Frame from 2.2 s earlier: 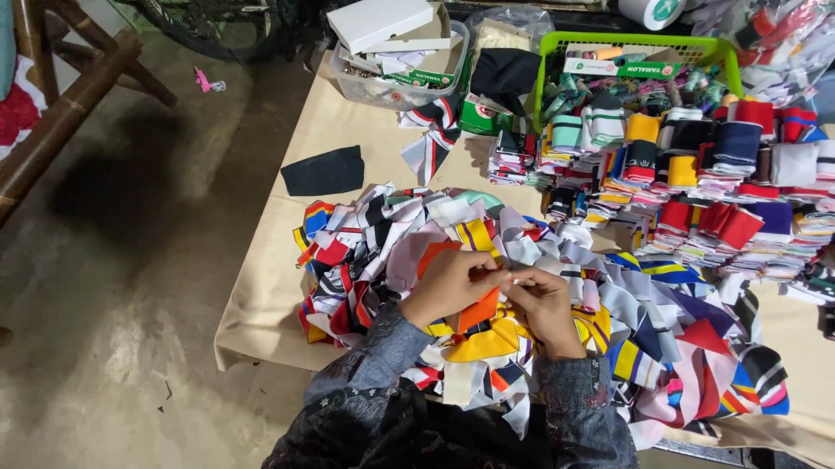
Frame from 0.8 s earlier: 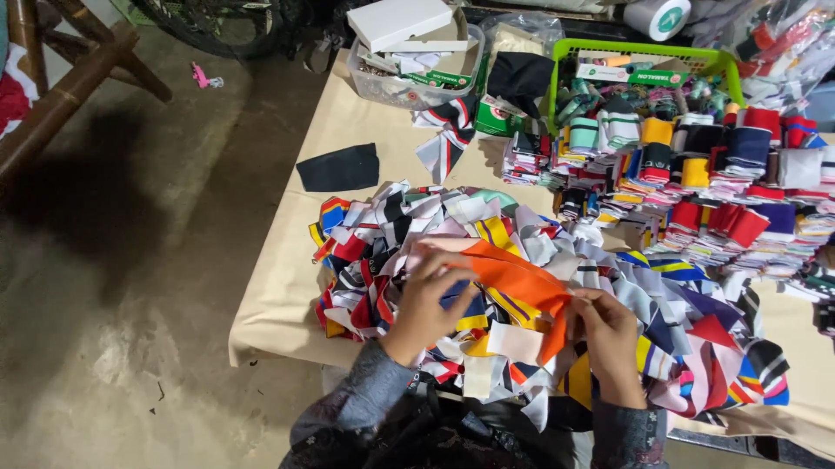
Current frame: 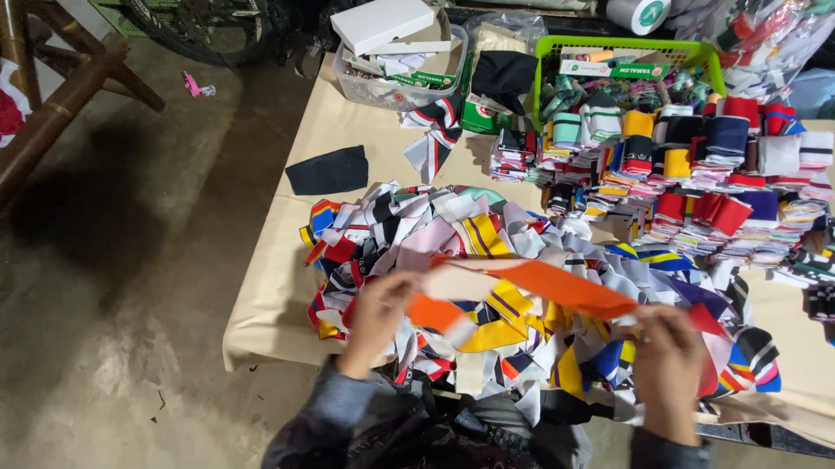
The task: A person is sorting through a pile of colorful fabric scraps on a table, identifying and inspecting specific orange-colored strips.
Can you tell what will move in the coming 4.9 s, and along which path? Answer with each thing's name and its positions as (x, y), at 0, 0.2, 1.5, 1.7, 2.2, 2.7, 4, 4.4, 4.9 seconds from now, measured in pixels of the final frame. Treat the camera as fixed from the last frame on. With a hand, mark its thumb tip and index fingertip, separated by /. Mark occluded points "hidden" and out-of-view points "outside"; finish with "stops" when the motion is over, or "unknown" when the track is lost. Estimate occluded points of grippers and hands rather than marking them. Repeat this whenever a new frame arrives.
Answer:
orange and pale pink fabric strips: (528, 279) (533, 289) (479, 328) (481, 329) (479, 333) (478, 336) (483, 322) (477, 315) (475, 313)
left hand: (417, 292)/(424, 283) (354, 265)/(362, 260) (469, 346)/(470, 325) (468, 351)/(462, 327) (479, 351)/(474, 339) (474, 353)/(472, 336) (464, 335)/(458, 325) (489, 358)/(482, 341) (476, 343)/(479, 338)
right hand: (643, 311)/(643, 311) (726, 316)/(727, 312) (494, 351)/(496, 345) (495, 347)/(493, 340) (493, 353)/(486, 346) (495, 348)/(489, 346) (517, 333)/(513, 335) (493, 344)/(493, 338) (490, 346)/(486, 337)

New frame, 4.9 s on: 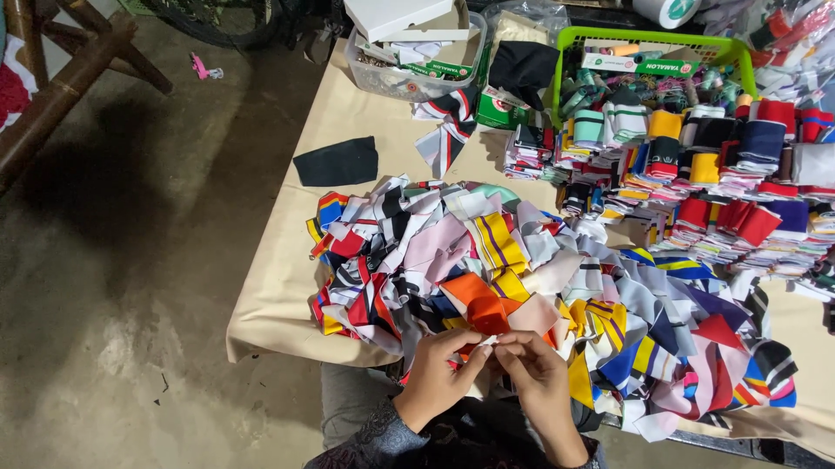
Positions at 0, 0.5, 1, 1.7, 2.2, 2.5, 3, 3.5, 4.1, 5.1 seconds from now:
orange and pale pink fabric strips: (488, 315) (494, 317) (493, 290) (494, 293) (495, 293) (501, 293) (501, 294) (488, 284) (481, 281) (486, 288)
left hand: (489, 348)/(491, 343) (498, 349)/(503, 343) (463, 280)/(465, 273) (460, 282)/(465, 277) (459, 284)/(461, 279) (460, 284)/(463, 280) (464, 285)/(467, 281) (450, 270)/(452, 262) (431, 269)/(443, 262) (439, 273)/(448, 270)
right hand: (501, 349)/(497, 340) (508, 359)/(509, 353) (523, 295)/(524, 288) (536, 292)/(533, 282) (538, 295)/(534, 287) (542, 287)/(535, 279) (545, 290)/(538, 282) (534, 286)/(542, 286) (527, 289)/(527, 283) (534, 298)/(533, 284)

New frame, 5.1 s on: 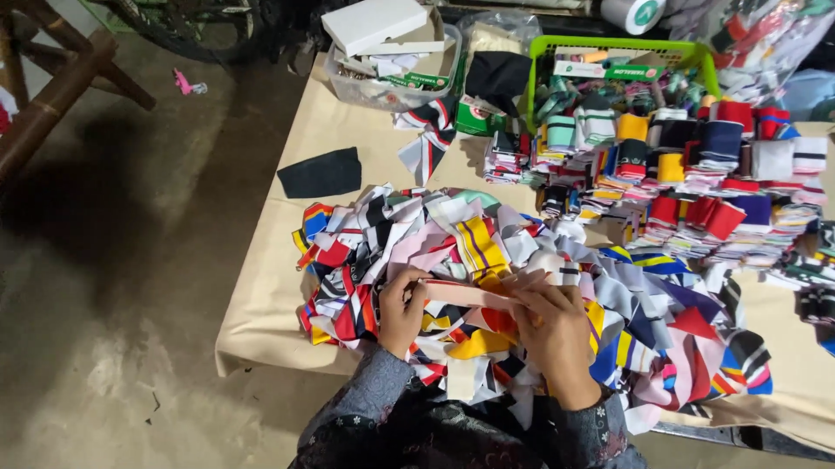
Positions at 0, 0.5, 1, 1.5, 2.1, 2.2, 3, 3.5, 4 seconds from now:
orange and pale pink fabric strips: (467, 296) (465, 291) (467, 292) (471, 289) (486, 295) (488, 292) (486, 288) (504, 298) (511, 313)
left hand: (421, 283)/(430, 280) (416, 283)/(425, 279) (421, 281)/(428, 278) (418, 276)/(428, 272) (426, 272)/(437, 265) (430, 279)/(438, 274) (427, 260)/(429, 264) (424, 263)/(423, 261) (420, 262)/(419, 259)
right hand: (514, 304)/(513, 290) (503, 288)/(503, 284) (514, 290)/(510, 283) (522, 295)/(513, 280) (525, 311)/(539, 315) (535, 301)/(543, 302) (523, 305)/(516, 289) (551, 315)/(558, 329) (578, 361)/(569, 337)

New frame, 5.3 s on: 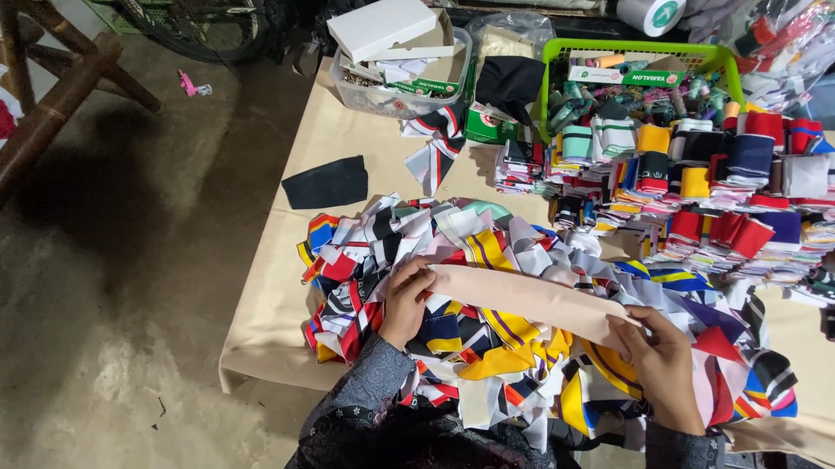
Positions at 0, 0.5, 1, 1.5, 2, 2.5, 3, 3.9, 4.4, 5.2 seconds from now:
orange and pale pink fabric strips: (535, 300) (539, 289) (550, 288) (579, 301) (577, 325) (534, 344) (494, 330) (514, 332) (506, 337) (507, 341)
left hand: (432, 274)/(434, 271) (433, 271)/(435, 267) (439, 273)/(443, 272) (421, 267)/(426, 267) (430, 283)/(417, 274) (578, 429)/(582, 425) (504, 350)/(512, 354) (468, 324)/(465, 340) (503, 352)/(500, 340) (506, 364)/(512, 343)
right hand: (616, 321)/(614, 314) (631, 307)/(627, 296) (643, 300)/(640, 289) (727, 317)/(726, 312) (700, 321)/(697, 326) (562, 340)/(550, 334) (513, 378)/(500, 346) (573, 336)/(571, 315) (531, 358)/(537, 350) (531, 362)/(526, 347)

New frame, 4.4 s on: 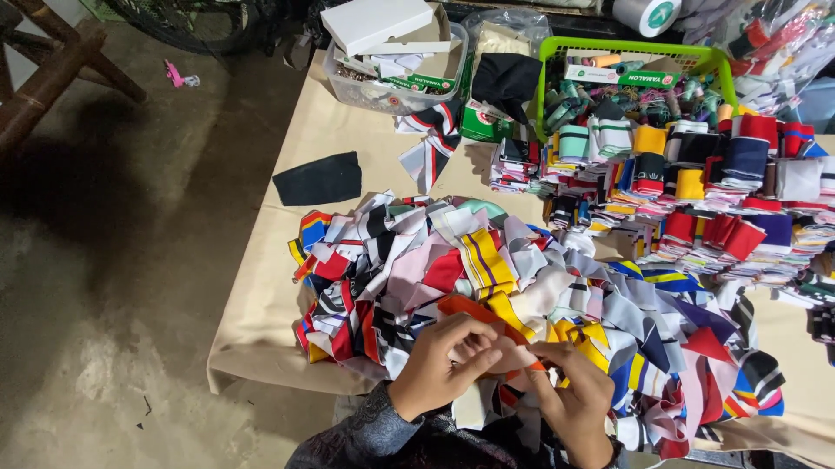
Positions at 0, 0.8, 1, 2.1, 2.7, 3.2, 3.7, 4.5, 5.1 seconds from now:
orange and pale pink fabric strips: (501, 339) (502, 343) (503, 342) (501, 351) (496, 352) (492, 351) (493, 349) (509, 333) (491, 326)
left hand: (499, 355)/(495, 342) (501, 367)/(508, 346) (504, 369)/(508, 355) (503, 374)/(481, 375) (494, 360)/(499, 353) (494, 358)/(495, 348) (486, 354)/(485, 350) (498, 374)/(502, 354) (506, 323)/(503, 318)
right hand: (526, 360)/(532, 352) (525, 364)/(521, 349) (515, 368)/(507, 356) (522, 348)/(517, 339) (500, 351)/(494, 341) (511, 349)/(499, 337) (524, 346)/(510, 327) (534, 292)/(520, 294) (542, 290)/(518, 293)

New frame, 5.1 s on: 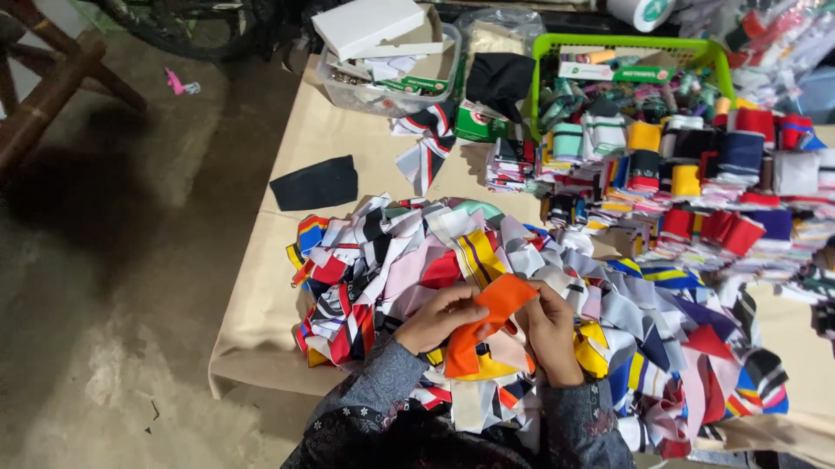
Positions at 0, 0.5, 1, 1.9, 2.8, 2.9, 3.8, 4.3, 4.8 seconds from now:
left hand: (500, 317)/(497, 313) (486, 326)/(486, 282) (487, 324)/(507, 285) (481, 315)/(492, 278) (481, 321)/(493, 283) (482, 320)/(495, 283) (480, 315)/(495, 284) (482, 315)/(496, 285) (471, 302)/(487, 297)
right hand: (536, 284)/(513, 287) (529, 288)/(511, 287) (522, 292)/(510, 284) (512, 318)/(501, 286) (504, 316)/(495, 289) (497, 319)/(494, 287) (500, 318)/(494, 292) (497, 317)/(493, 293) (527, 308)/(518, 285)

